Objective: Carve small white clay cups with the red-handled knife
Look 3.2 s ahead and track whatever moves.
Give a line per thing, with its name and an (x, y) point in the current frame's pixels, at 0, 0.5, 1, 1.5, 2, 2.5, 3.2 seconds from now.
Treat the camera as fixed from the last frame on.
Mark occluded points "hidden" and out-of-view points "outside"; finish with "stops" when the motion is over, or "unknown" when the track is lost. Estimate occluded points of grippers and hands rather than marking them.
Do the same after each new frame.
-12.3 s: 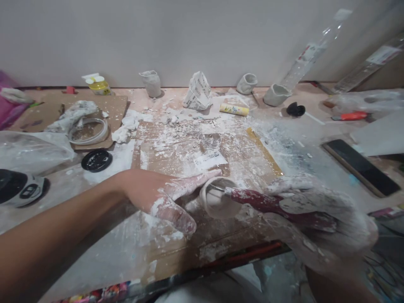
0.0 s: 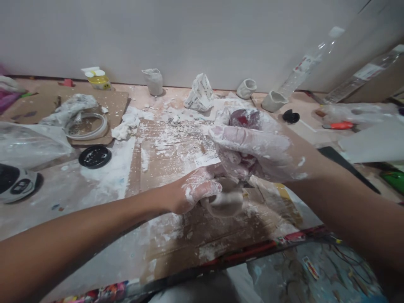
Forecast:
red-handled knife: hidden hidden (267, 154) (267, 151) (266, 151) (267, 150) (274, 147)

